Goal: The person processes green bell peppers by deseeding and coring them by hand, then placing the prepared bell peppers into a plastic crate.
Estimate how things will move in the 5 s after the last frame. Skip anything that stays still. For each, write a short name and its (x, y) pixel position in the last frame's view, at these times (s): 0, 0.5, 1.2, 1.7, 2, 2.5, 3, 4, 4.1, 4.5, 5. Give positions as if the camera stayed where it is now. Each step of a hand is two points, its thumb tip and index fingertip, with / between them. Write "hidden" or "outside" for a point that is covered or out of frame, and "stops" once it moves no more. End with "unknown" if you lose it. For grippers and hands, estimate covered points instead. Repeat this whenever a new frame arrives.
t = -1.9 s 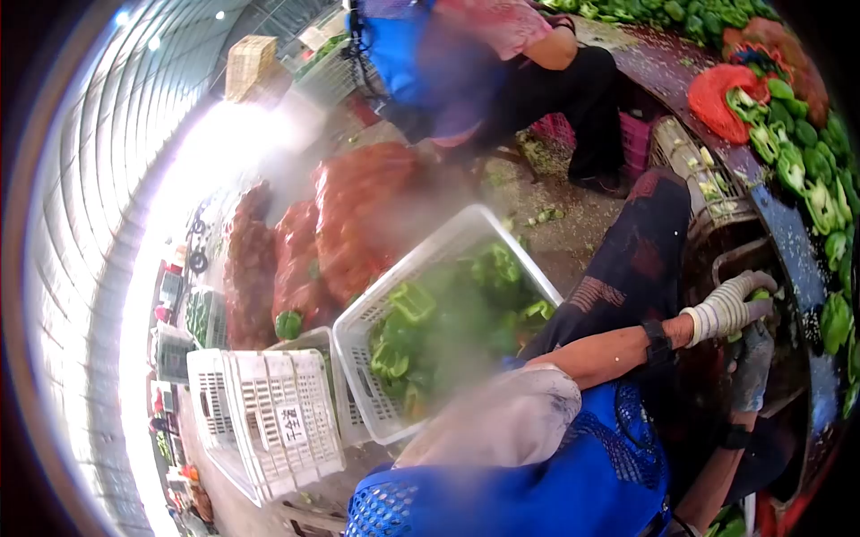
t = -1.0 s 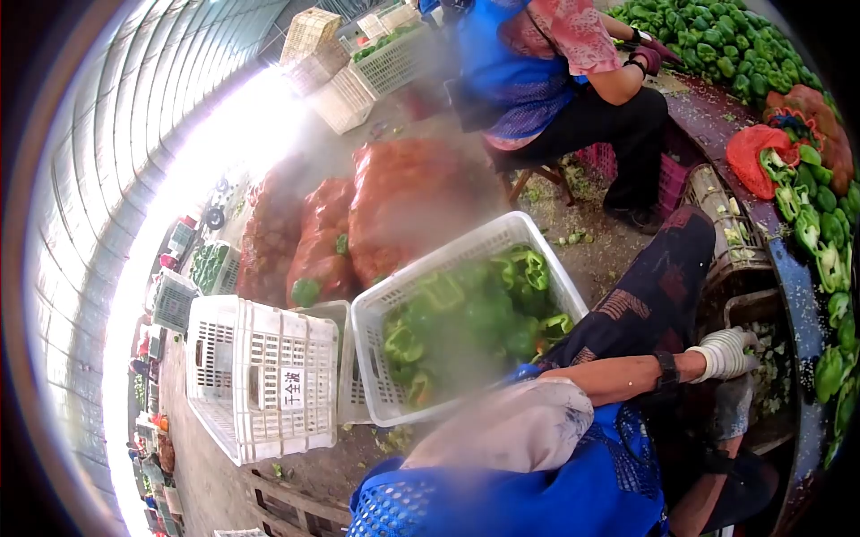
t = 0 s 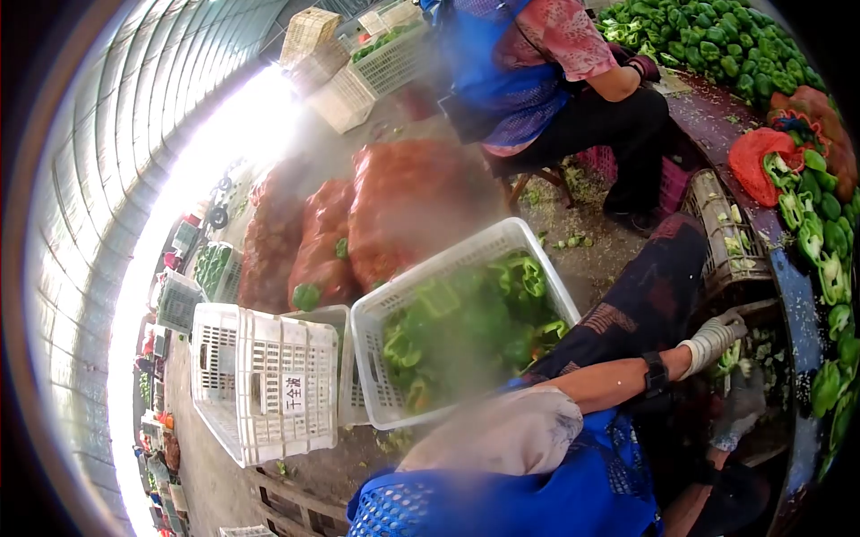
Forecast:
green bell pepper half: (730, 356) (749, 357) hidden hidden hidden (757, 362) (762, 356) (757, 366) (754, 348) hidden hidden
left hand: (743, 333)/(743, 328) (750, 370)/(756, 353) (749, 352)/(748, 345) (738, 369)/(737, 348) (745, 363)/(745, 356) (766, 351)/(776, 344) (770, 327)/(782, 329) (773, 346)/(777, 348) (765, 320)/(774, 323) (825, 375)/(824, 383) unknown
right hand: (736, 374)/(748, 361) (719, 391)/(718, 380) (734, 374)/(731, 364) (717, 390)/(717, 378) (714, 392)/(710, 382) (756, 383)/(758, 369) (749, 381)/(753, 375) (746, 371)/(750, 370) (764, 379)/(776, 373) unknown

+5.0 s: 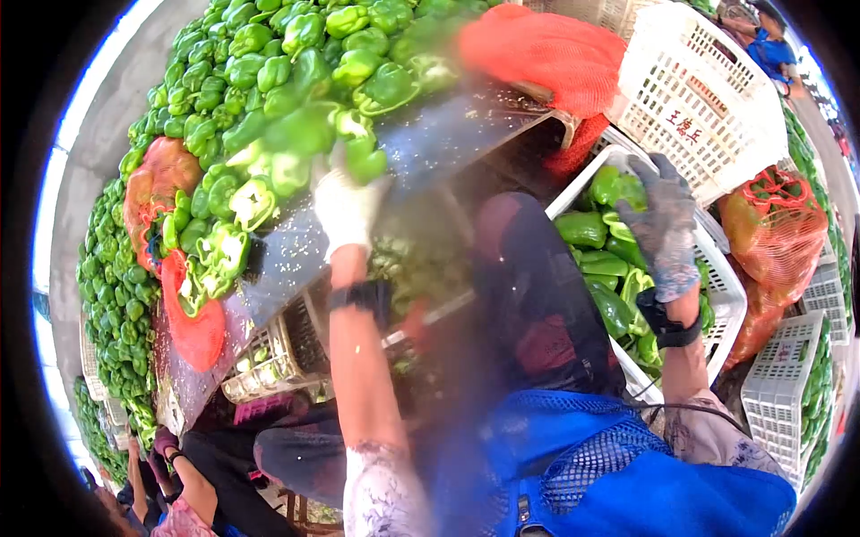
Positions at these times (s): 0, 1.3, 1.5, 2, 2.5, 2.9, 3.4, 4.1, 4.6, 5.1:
green bell pepper piece: (361, 154) (330, 278) (339, 282) (328, 307) (320, 310) (321, 316) (329, 314) hidden hidden (574, 246)
green bell pepper half: hidden hidden hidden (341, 255) (287, 217) (287, 217) (287, 217) (309, 181) (315, 257) (316, 364)
left hand: (386, 178)/(344, 139) (284, 278)/(309, 252) (291, 276)/(315, 256) (298, 292)/(320, 278) (278, 314)/(312, 274) (289, 316)/(309, 283) (285, 326)/(283, 286) (329, 202)/(311, 198) (303, 276)/(302, 255) (291, 347)/(304, 326)
right hand: (630, 192)/(636, 160) (327, 304)/(304, 256) (327, 289)/(310, 261) (364, 270)/(338, 236) (324, 316)/(310, 301) (326, 336)/(316, 329) (333, 324)/(336, 319) (495, 160)/(482, 130) (343, 238)/(313, 229) (341, 347)/(307, 325)

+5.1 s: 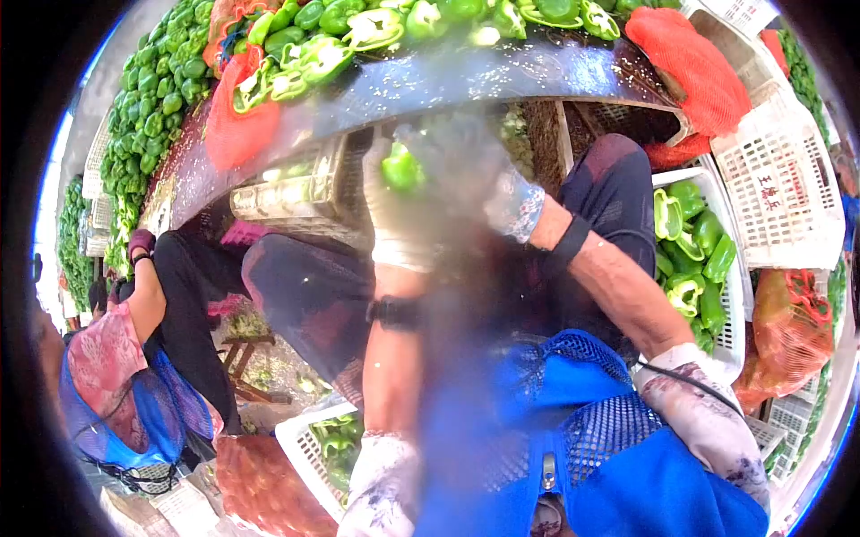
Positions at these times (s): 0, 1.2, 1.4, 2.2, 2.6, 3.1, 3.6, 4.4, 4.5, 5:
green bell pepper half: (403, 166) (432, 168) (433, 173) (429, 168) (432, 178) (400, 172) (438, 172) (480, 161) (497, 147) (463, 40)
left hand: (379, 141)/(411, 125) (387, 157)/(414, 130) (428, 166)/(422, 129) (381, 161)/(405, 130) (395, 159)/(430, 143) (354, 172)/(380, 144) (414, 163)/(418, 128) (438, 157)/(427, 111) (441, 168)/(438, 118) (387, 156)/(363, 124)
right hand: (425, 174)/(408, 131) (467, 142)/(465, 115) (452, 192)/(453, 181) (451, 155)/(459, 136) (446, 194)/(442, 169) (451, 219)/(441, 196) (424, 189)/(420, 175) (494, 174)/(474, 128) (504, 161)/(485, 111) (424, 94)/(446, 25)

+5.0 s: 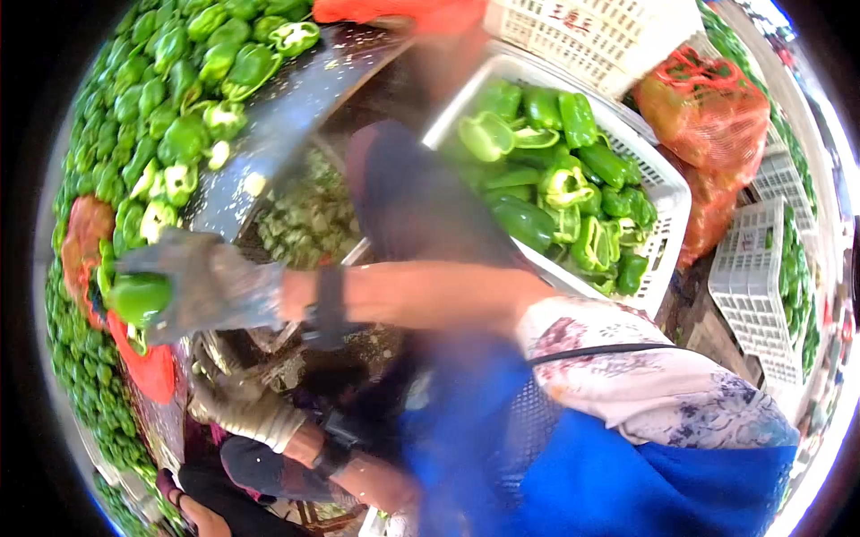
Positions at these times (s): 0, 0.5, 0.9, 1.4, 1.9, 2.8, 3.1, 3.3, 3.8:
green bell pepper half: (141, 295) (471, 104) hidden hidden hidden hidden hidden hidden hidden
long green bell pepper half: (251, 71) (251, 71) (251, 71) (251, 71) (251, 71) (251, 71) (251, 71) (251, 71) (232, 90)
left hand: (203, 363)/(181, 350) (225, 276)/(248, 247) (268, 266)/(289, 248) (264, 275)/(284, 257) (273, 263)/(295, 247) (274, 283)/(293, 265) (274, 246)/(295, 234) (247, 223)/(266, 214) (244, 144)/(202, 127)
right hand: (163, 346)/(135, 279) (460, 142)/(464, 88) (605, 238)/(603, 214) (577, 127)/(599, 102) (545, 159)/(539, 128) (539, 96)/(560, 70) (457, 160)/(445, 132) (391, 61)/(384, 53) (242, 89)/(231, 58)

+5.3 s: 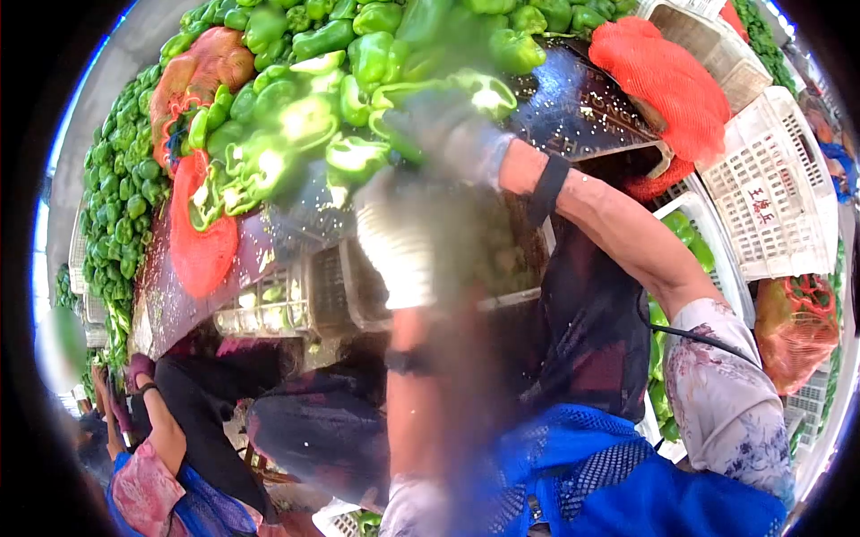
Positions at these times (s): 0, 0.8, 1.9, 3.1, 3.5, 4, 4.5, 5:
green bell pepper half: hidden (386, 318) (408, 343) (425, 345) (411, 345) (430, 351) (408, 351) (633, 241)
left hand: (417, 184)/(395, 166) (304, 318)/(334, 257) (387, 357)/(405, 327) (410, 332)/(421, 316) (374, 344)/(394, 318) (399, 334)/(417, 310) (366, 361)/(385, 326) (404, 204)/(402, 187)
right hand: (422, 144)/(393, 110) (440, 372)/(423, 328) (422, 336)/(409, 325) (435, 347)/(431, 339) (441, 293)/(442, 264) (437, 345)/(429, 328) (426, 372)/(418, 335) (639, 253)/(659, 212)

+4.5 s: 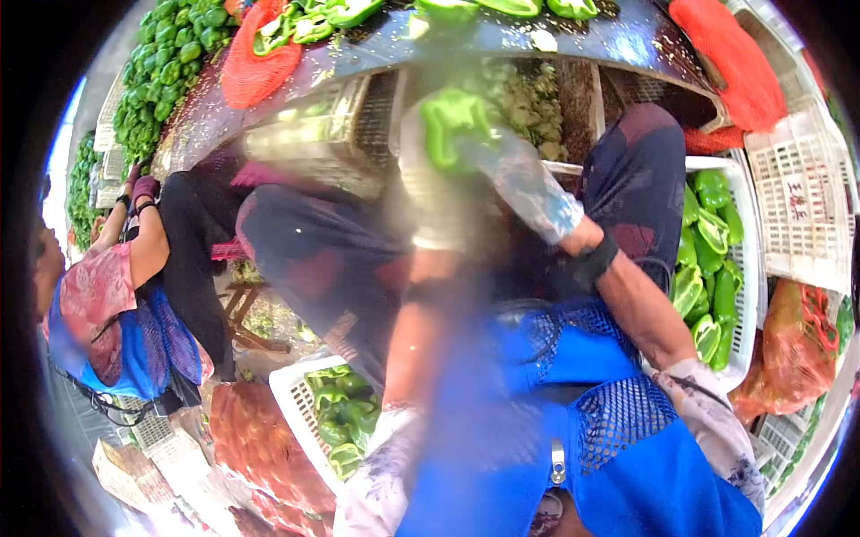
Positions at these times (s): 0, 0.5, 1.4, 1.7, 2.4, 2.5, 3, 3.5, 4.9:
green bell pepper half: (456, 129) (685, 97) hidden hidden hidden hidden hidden hidden hidden
green bell pepper half: (446, 8) (446, 8) (425, 10) (403, 31) (435, 108) (445, 115) (445, 118) (459, 133) (443, 127)
left hand: (413, 115)/(442, 98) outside (390, 15)/(409, 28) (375, 25)/(400, 17) (397, 78)/(437, 69) (409, 84)/(451, 79) (418, 93)/(440, 67) (472, 114)/(460, 82) (459, 127)/(424, 85)
right hand: (467, 153)/(466, 129) (690, 111)/(708, 80) (428, 26)/(423, 10) (430, 39)/(422, 12) (456, 128)/(439, 99) (467, 116)/(454, 97) (472, 130)/(456, 109) (471, 132)/(472, 110) (500, 98)/(517, 58)

